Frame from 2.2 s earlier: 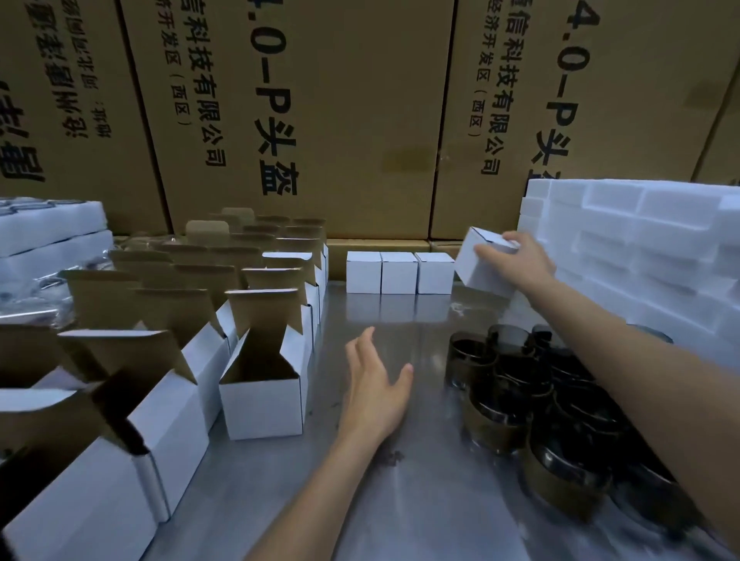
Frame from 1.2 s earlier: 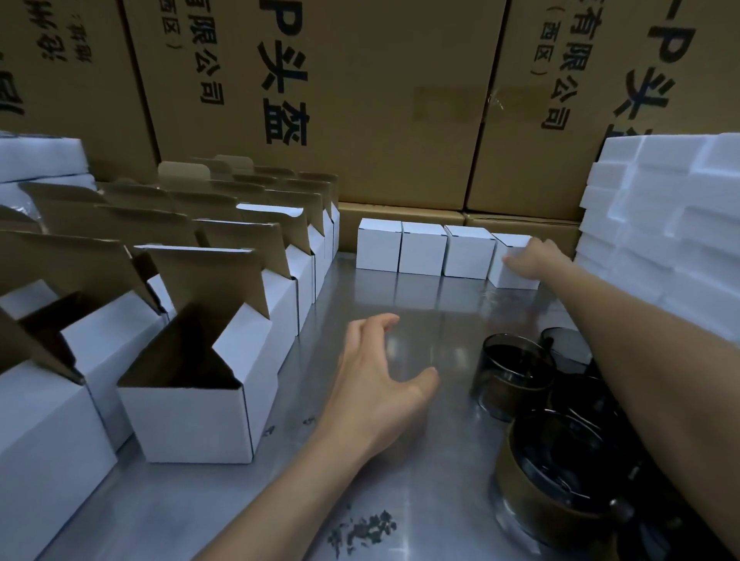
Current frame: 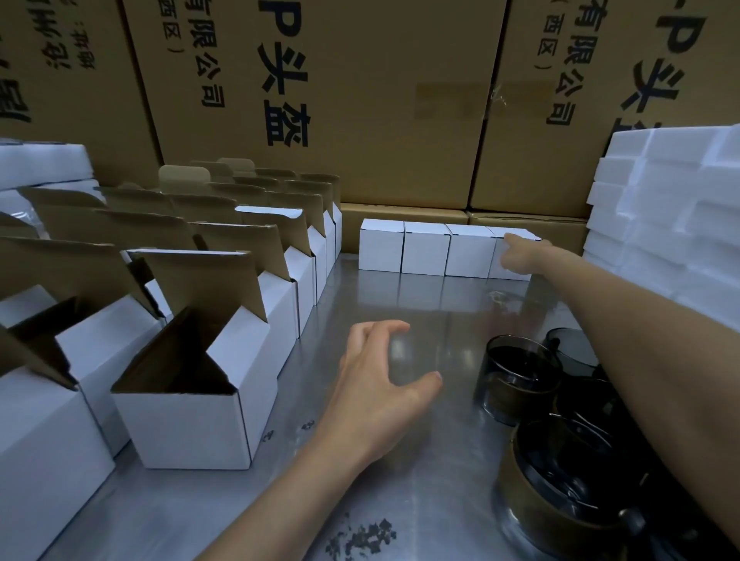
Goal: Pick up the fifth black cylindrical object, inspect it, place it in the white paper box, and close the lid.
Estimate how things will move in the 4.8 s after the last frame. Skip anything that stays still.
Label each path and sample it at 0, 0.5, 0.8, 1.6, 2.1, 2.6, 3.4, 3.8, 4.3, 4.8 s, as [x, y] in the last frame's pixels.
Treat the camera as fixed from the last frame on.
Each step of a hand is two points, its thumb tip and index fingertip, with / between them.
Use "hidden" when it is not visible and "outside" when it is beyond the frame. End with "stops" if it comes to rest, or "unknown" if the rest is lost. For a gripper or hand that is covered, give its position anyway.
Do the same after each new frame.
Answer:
dark glass cup with brown sleeve: [519, 378] [519, 378] [519, 378] [363, 457] [375, 453] [390, 471] [410, 494] [413, 491] [397, 456] [406, 459]
left hand: [438, 373]/[418, 322] [433, 361]/[411, 328] [407, 386]/[405, 356] outside/[329, 468] outside/[347, 423] outside/[343, 458] outside/[376, 465] outside/[369, 465] outside/[354, 410] outside/[355, 427]
right hand: [512, 253]/[516, 238] [493, 265]/[497, 275] [463, 357]/[473, 323] [296, 409]/[381, 368] [357, 543]/[407, 408] outside/[397, 457] [484, 501]/[387, 497] [457, 452]/[392, 485] [432, 481]/[382, 477] [437, 516]/[344, 482]

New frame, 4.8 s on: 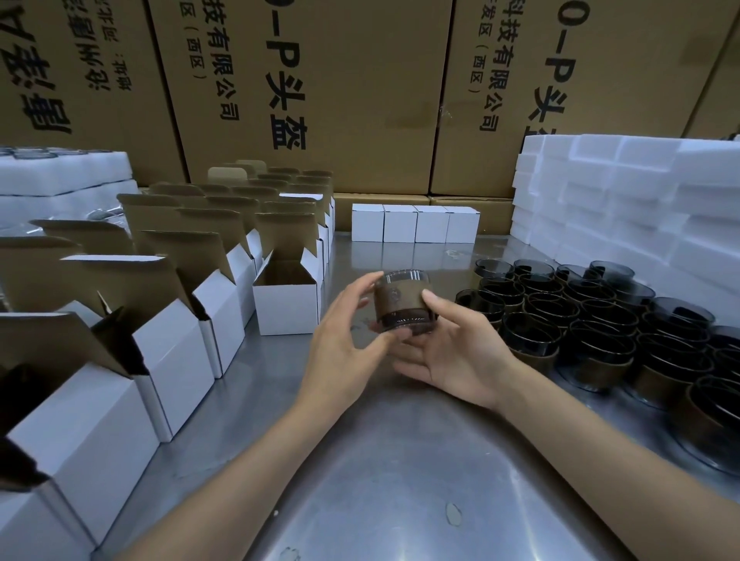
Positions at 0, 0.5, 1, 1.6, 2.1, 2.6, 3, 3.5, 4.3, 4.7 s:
dark glass cup with brown sleeve: [404, 301] [392, 297] [397, 303] [401, 301] [398, 300] [402, 327] [404, 341] [398, 350] [402, 367] [402, 367]
white paper box: [288, 295] [288, 295] [288, 295] [288, 295] [288, 295] [288, 295] [288, 295] [288, 295] [371, 306] [393, 315]
left hand: [406, 330]/[385, 272] [396, 325]/[379, 267] [400, 334]/[389, 263] [409, 338]/[383, 263] [411, 337]/[369, 264] [394, 359]/[404, 322] [387, 372]/[413, 330] [334, 316]/[300, 272] [370, 290]/[329, 266] [362, 281]/[356, 270]
right hand: [419, 292]/[378, 306] [438, 273]/[381, 306] [397, 311]/[394, 301] [395, 313]/[392, 295] [406, 309]/[395, 299] [385, 356]/[405, 300] [378, 359]/[404, 315] [407, 301]/[403, 319] [408, 293]/[406, 288] [426, 284]/[412, 289]

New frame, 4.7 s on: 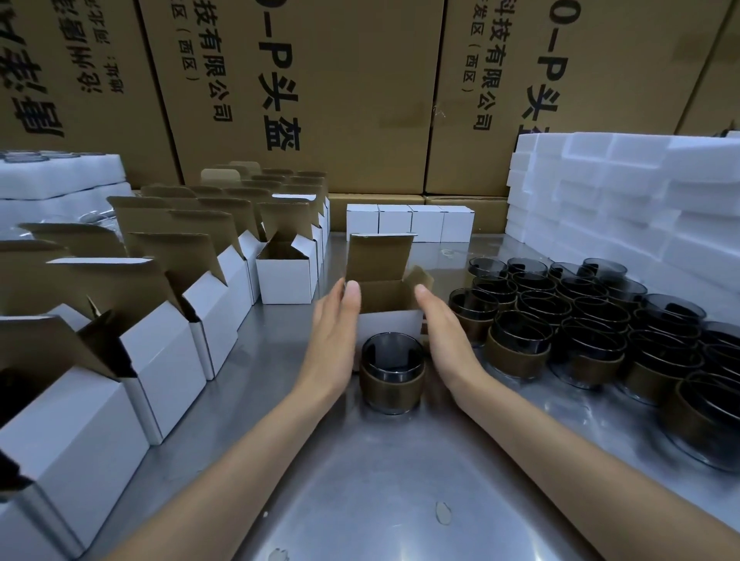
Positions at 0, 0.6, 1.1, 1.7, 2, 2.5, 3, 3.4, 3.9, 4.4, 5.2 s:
dark glass cup with brown sleeve: [392, 372] [392, 372] [387, 354] [384, 305] [388, 310] [408, 315] [380, 319] hidden hidden hidden hidden
white paper box: [385, 315] [370, 315] [370, 312] [385, 330] [388, 330] [399, 332] [378, 339] [379, 343] [381, 344] [378, 344] [379, 337]
left hand: [353, 281]/[348, 270] [367, 304]/[339, 273] [374, 313]/[332, 269] [389, 326]/[348, 263] [351, 278]/[344, 264] [356, 281]/[351, 269] [355, 284]/[360, 259] [343, 302]/[376, 302] [384, 308]/[380, 300] [366, 317]/[378, 287] [409, 349]/[347, 274]
right hand: [418, 283]/[404, 288] [420, 286]/[414, 282] [369, 341]/[396, 357] [387, 305]/[389, 319] [433, 281]/[421, 262] [436, 288]/[420, 273] [417, 294]/[392, 286] [408, 305]/[387, 301] [398, 301]/[388, 299] [391, 326]/[384, 307] [405, 315]/[396, 282]

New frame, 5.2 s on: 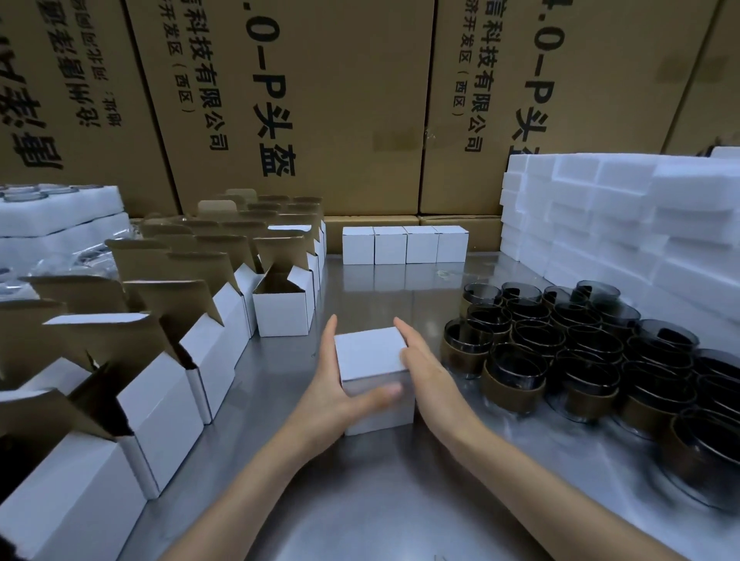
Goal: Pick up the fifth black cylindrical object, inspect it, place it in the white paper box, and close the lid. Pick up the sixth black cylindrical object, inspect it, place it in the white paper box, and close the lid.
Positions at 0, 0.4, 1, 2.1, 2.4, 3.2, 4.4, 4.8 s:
white paper box: [375, 377] [393, 250] [503, 263] [480, 244] stops
dark glass cup with brown sleeve: [481, 298] [481, 298] [481, 298] [481, 298] [481, 298] [481, 298] [356, 350] [379, 350]
left hand: [405, 391]/[342, 311] [424, 271]/[355, 218] [425, 307]/[392, 271] [429, 309]/[402, 273] [429, 311]/[401, 273] [405, 307]/[394, 289] [389, 376]/[353, 329] [400, 391]/[375, 330]
right hand: [400, 351]/[391, 316] [376, 255]/[392, 216] [487, 248]/[509, 241] [489, 245]/[485, 229] [489, 252]/[483, 239] [454, 268]/[454, 275] [371, 381]/[389, 310] [390, 389]/[383, 325]

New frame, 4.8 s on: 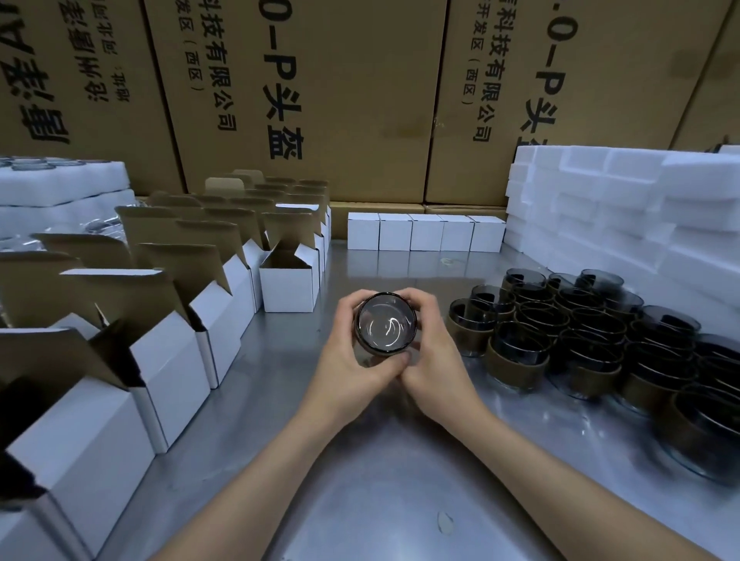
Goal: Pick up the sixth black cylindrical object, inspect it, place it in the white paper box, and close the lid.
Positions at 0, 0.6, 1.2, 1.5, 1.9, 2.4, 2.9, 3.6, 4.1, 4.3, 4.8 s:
dark glass cup with brown sleeve: [385, 324] [385, 343] [385, 338] [393, 313] [388, 311] [392, 321] [396, 324] [389, 321] [388, 311] [388, 315] [394, 340]
left hand: [405, 361]/[383, 300] [360, 293]/[390, 333] [358, 298]/[395, 335] [401, 320]/[379, 284] [403, 341]/[372, 281] [397, 351]/[388, 290] [401, 352]/[391, 287] [408, 344]/[383, 284] [387, 315]/[366, 284] [377, 319]/[369, 291] [384, 359]/[392, 306]
right hand: [396, 360]/[391, 296] [368, 332]/[383, 322] [411, 311]/[397, 337] [408, 310]/[404, 291] [412, 295]/[379, 307] [391, 318]/[384, 313] [392, 319]/[389, 309] [404, 300]/[383, 312] [407, 315]/[388, 304] [406, 323]/[393, 301] [395, 325]/[402, 316]

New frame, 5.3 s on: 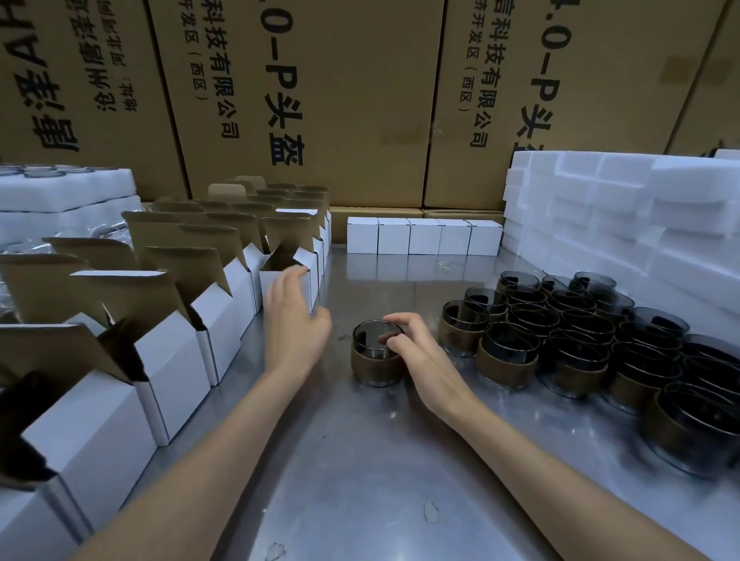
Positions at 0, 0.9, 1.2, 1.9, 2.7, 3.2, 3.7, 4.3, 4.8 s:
dark glass cup with brown sleeve: [377, 354] [376, 375] [376, 375] [376, 375] [373, 350] [389, 311] [387, 322] hidden hidden
white paper box: [288, 279] [376, 301] [373, 314] [375, 327] [365, 312] [387, 342] stops
left hand: [312, 306]/[303, 266] [395, 297]/[392, 292] [358, 284]/[331, 282] [342, 308]/[363, 304] [370, 318]/[354, 291] [394, 332]/[357, 278] [365, 287]/[374, 274] [371, 303]/[377, 284] [396, 322]/[391, 306]
right hand: [386, 336]/[380, 323] [400, 314]/[406, 298] [396, 310]/[408, 292] [427, 309]/[399, 321] [366, 334]/[381, 351] [393, 310]/[392, 318] [417, 307]/[415, 284] [420, 308]/[418, 290] [414, 307]/[401, 302]

